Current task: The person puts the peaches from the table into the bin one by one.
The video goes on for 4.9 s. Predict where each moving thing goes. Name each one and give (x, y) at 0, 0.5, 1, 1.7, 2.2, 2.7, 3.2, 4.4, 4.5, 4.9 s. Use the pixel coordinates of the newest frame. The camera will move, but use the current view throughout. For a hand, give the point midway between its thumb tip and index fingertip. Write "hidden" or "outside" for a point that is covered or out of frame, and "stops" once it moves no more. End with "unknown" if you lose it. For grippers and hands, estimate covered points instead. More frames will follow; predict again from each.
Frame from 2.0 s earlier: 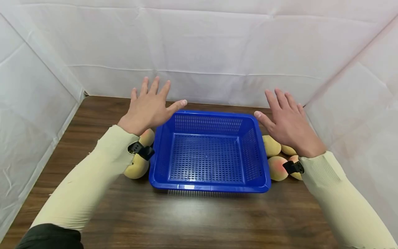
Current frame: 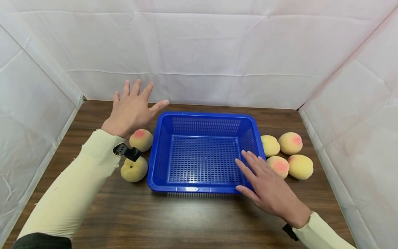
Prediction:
right hand: (237, 172) (231, 182) (232, 186) stops

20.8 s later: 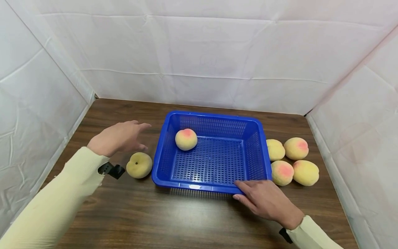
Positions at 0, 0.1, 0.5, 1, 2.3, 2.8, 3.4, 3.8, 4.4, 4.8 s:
yellow peach: (139, 165) (139, 165) (139, 165) (139, 165) (141, 165) (139, 163) (135, 158) (135, 155) (137, 152) (141, 151)
left hand: (153, 138) (151, 140) (148, 151) (150, 160) (153, 163) (151, 161) (148, 157) (147, 154) (149, 151) (153, 150)

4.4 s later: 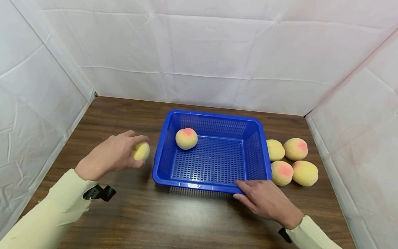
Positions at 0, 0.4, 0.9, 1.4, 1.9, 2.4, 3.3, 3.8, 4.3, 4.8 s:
yellow peach: (137, 151) (142, 150) (152, 148) (164, 146) (173, 148) (183, 149) (186, 151) (184, 155) (184, 157) (185, 159)
left hand: (149, 150) (154, 149) (163, 148) (174, 147) (183, 148) (191, 152) (195, 153) (193, 158) stops

